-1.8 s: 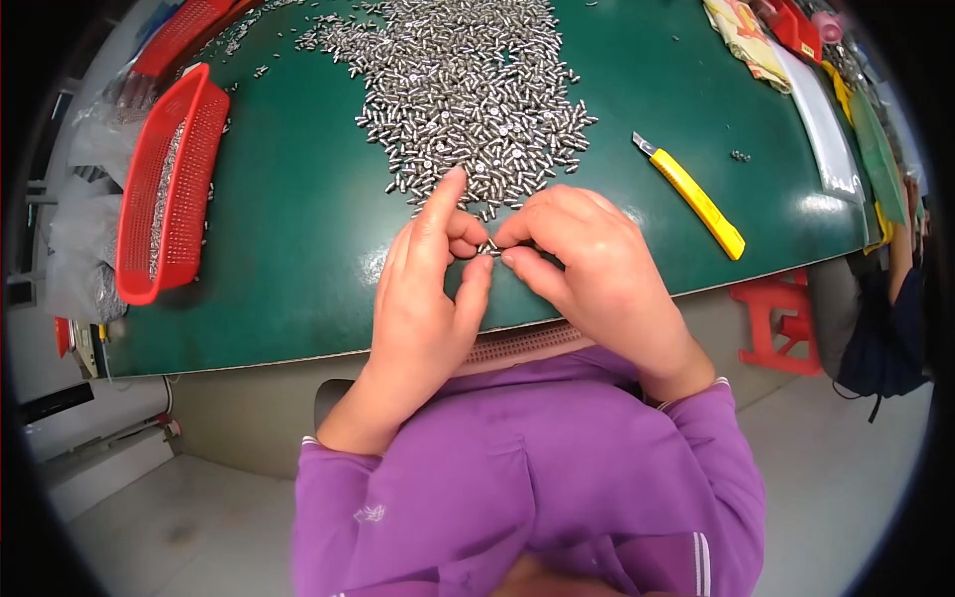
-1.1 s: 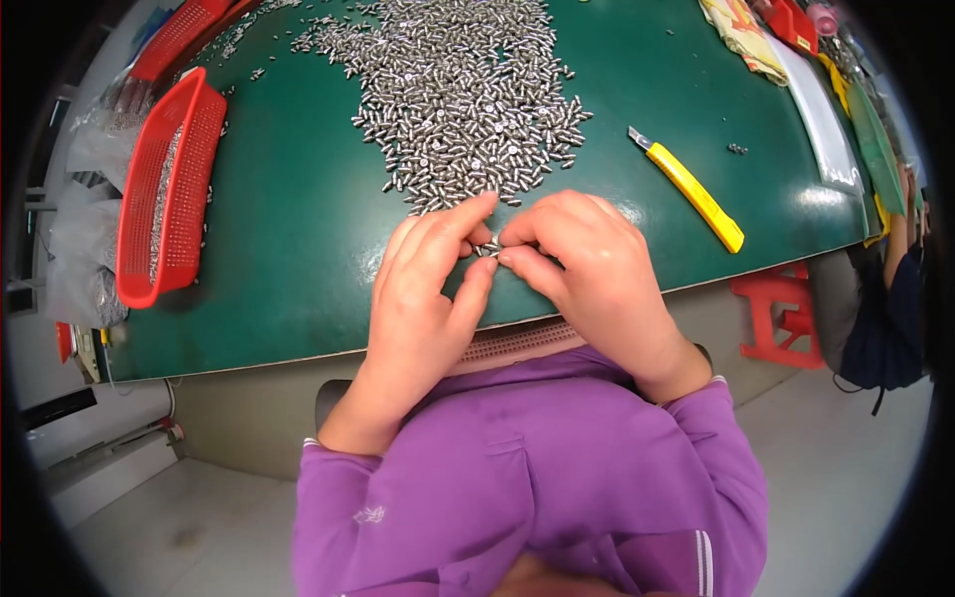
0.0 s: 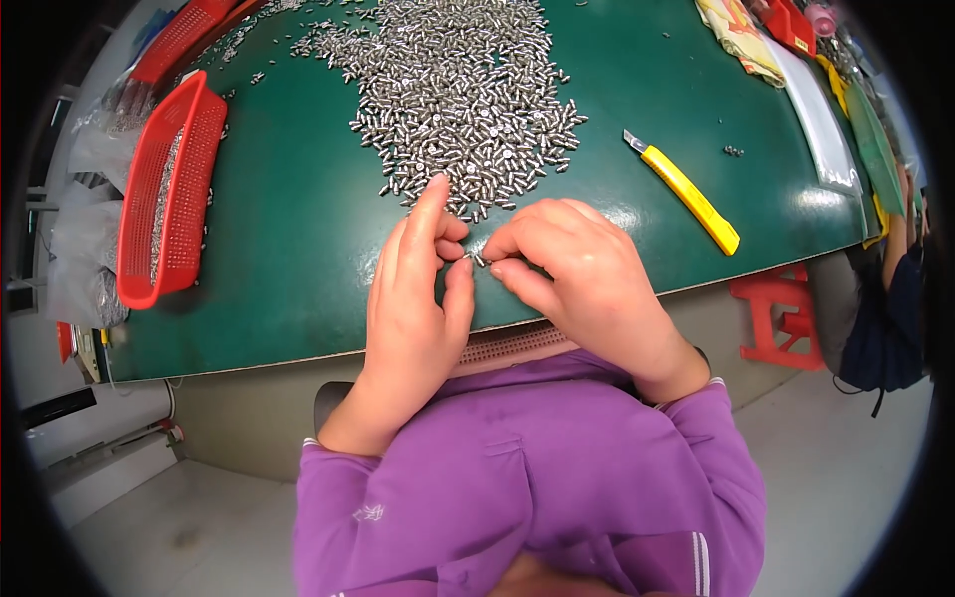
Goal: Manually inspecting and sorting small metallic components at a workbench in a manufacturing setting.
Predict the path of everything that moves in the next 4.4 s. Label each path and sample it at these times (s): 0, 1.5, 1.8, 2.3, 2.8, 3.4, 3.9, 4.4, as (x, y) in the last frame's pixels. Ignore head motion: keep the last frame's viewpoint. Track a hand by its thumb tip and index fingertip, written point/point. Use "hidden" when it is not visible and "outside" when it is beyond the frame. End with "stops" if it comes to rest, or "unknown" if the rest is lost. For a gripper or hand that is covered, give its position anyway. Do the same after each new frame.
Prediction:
left hand: (454, 261)/(441, 169) (456, 282)/(440, 186) (461, 282)/(435, 185) (462, 281)/(447, 197) (459, 282)/(448, 196) (444, 274)/(450, 195) (452, 271)/(442, 201) (451, 270)/(444, 203)
right hand: (506, 269)/(506, 252) (508, 260)/(503, 241) (498, 273)/(492, 258) (493, 275)/(496, 260) (487, 283)/(494, 270) (521, 336)/(514, 319) (487, 278)/(491, 266) (473, 265)/(486, 259)

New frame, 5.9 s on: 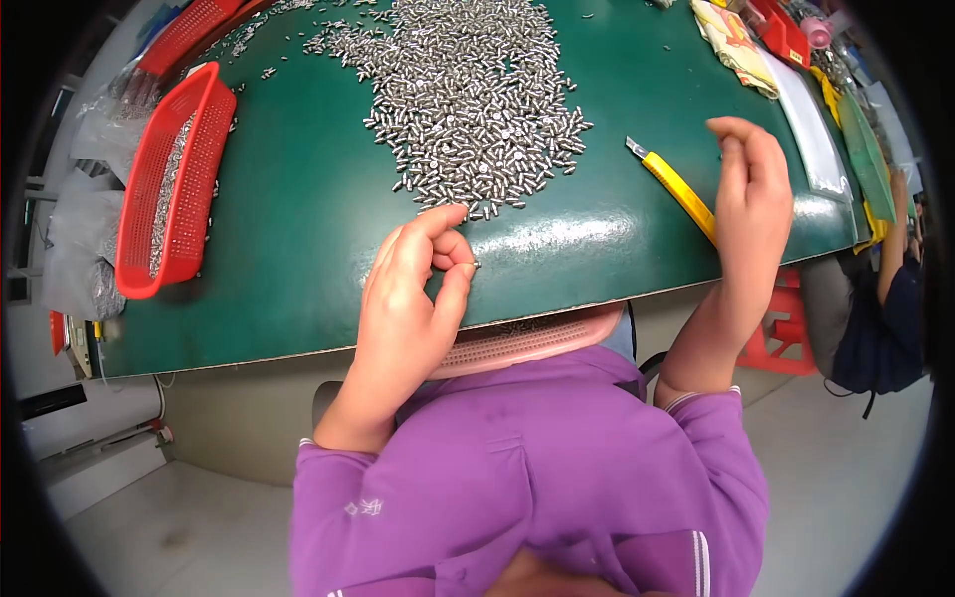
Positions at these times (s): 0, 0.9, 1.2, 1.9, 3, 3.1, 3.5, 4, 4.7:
yellow utility knife: (683, 193) (539, 279) (529, 281) (613, 206) (710, 164) stops
bunch of small metal pins: hidden hidden hidden hidden (485, 228) (487, 235) (487, 245) (485, 252) (480, 258)
left hand: (457, 266)/(460, 212) (459, 269)/(456, 210) (459, 269)/(456, 211) (458, 272)/(456, 216) (474, 246)/(469, 171) (474, 250)/(468, 171) (467, 261)/(470, 186) (466, 270)/(474, 194) (464, 274)/(473, 206)
right hand: (719, 139)/(712, 126) (563, 298)/(546, 260) (556, 305)/(537, 267) (630, 230)/(629, 186) (517, 228)/(513, 214) (515, 234)/(513, 221) (515, 254)/(524, 240) (507, 264)/(520, 248) (501, 271)/(509, 251)

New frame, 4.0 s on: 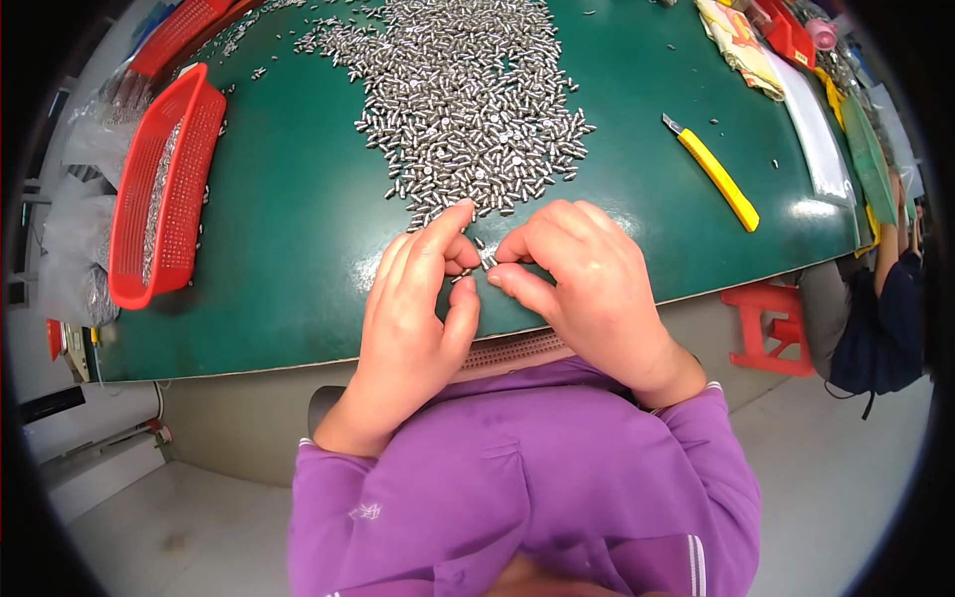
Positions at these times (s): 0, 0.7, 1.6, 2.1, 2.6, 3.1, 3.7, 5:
bunch of small metal pins: (482, 263) (477, 268) (475, 278) (466, 285) (468, 284) (475, 284) (475, 289) (490, 321)
left hand: (462, 280)/(470, 203) (460, 284)/(469, 215) (455, 289)/(461, 214) (448, 288)/(428, 187) (449, 288)/(429, 188) (458, 298)/(435, 191) (456, 297)/(453, 206) (466, 327)/(482, 251)
right hand: (505, 274)/(519, 259) (499, 281)/(507, 262) (494, 290)/(496, 272) (496, 288)/(482, 272) (500, 286)/(492, 274) (495, 293)/(493, 274) (495, 291)/(500, 280) (502, 333)/(509, 317)

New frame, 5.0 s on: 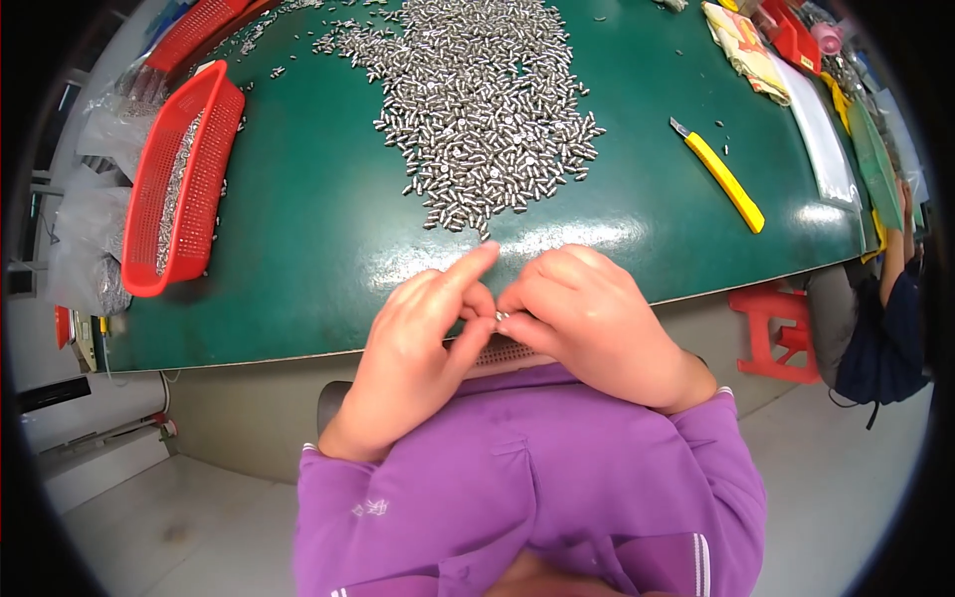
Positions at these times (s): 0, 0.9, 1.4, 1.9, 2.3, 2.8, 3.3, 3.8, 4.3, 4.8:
left hand: (476, 323)/(494, 248) (465, 260)/(458, 172) (465, 260)/(466, 186) (467, 267)/(460, 189) (466, 264)/(459, 188) (463, 267)/(466, 195) (457, 267)/(464, 195) (455, 256)/(459, 183) (456, 257)/(458, 185) (456, 257)/(452, 179)
right hand: (512, 329)/(519, 313) (505, 262)/(506, 251) (510, 266)/(506, 254) (508, 264)/(502, 241) (497, 263)/(499, 250) (495, 274)/(504, 257) (491, 270)/(495, 258) (536, 351)/(530, 332) (551, 267)/(537, 233) (690, 152)/(703, 131)

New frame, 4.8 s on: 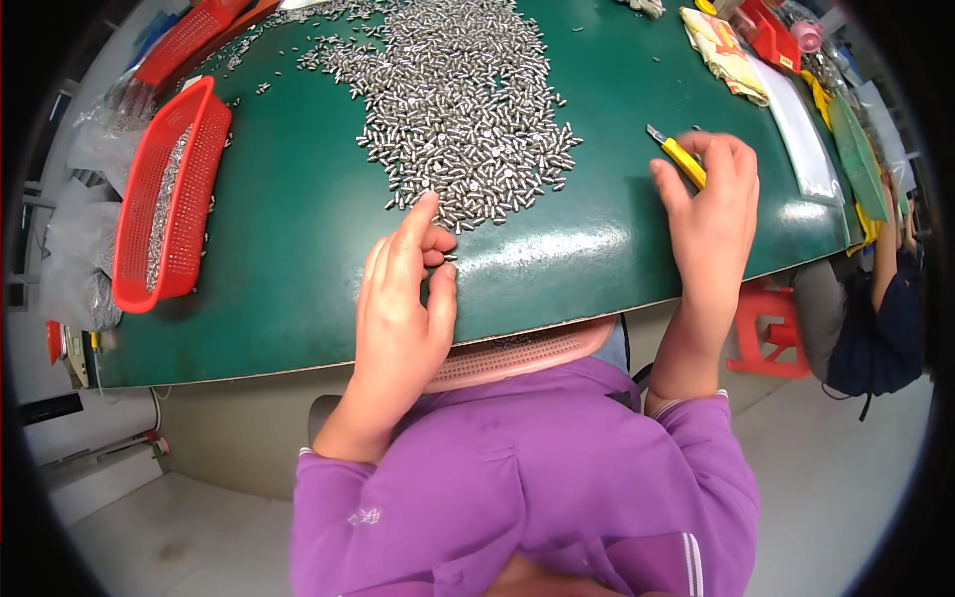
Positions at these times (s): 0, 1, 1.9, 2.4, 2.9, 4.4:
left hand: (441, 268)/(436, 192) (458, 266)/(453, 183) (465, 272)/(463, 195) (463, 268)/(450, 191) (464, 272)/(456, 196) (453, 261)/(443, 181)
right hand: (669, 159)/(681, 137) (501, 256)/(500, 246) (508, 261)/(510, 250) (500, 256)/(496, 237) (494, 274)/(499, 258) (493, 245)/(492, 227)

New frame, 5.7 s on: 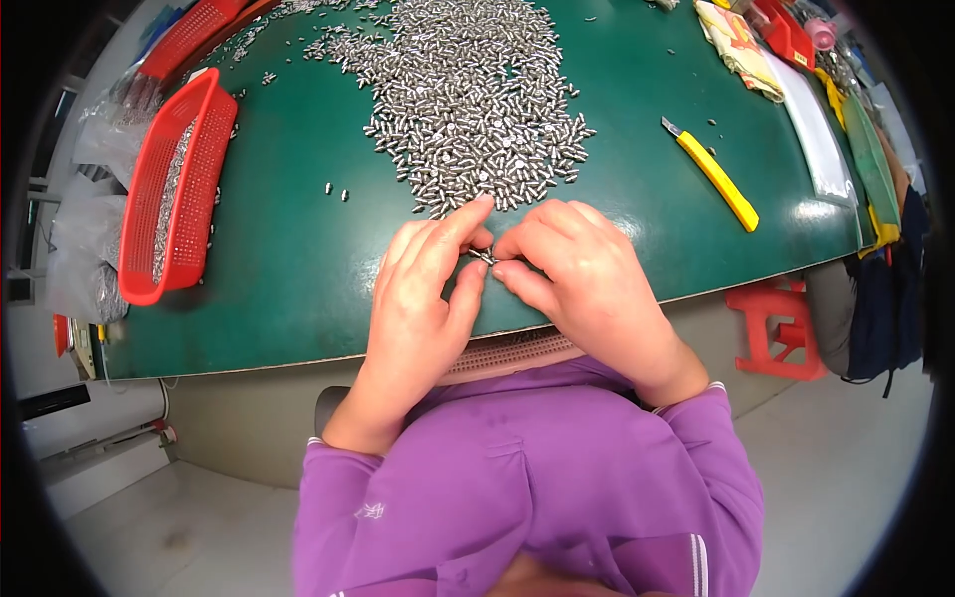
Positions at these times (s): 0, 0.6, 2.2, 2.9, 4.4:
left hand: (472, 263)/(488, 199) (478, 264)/(487, 231) (466, 267)/(474, 199) (463, 269)/(472, 198) unknown
right hand: (508, 270)/(519, 259) (508, 268)/(520, 256) (537, 251)/(529, 231) (525, 245)/(516, 229) (693, 143)/(707, 139)

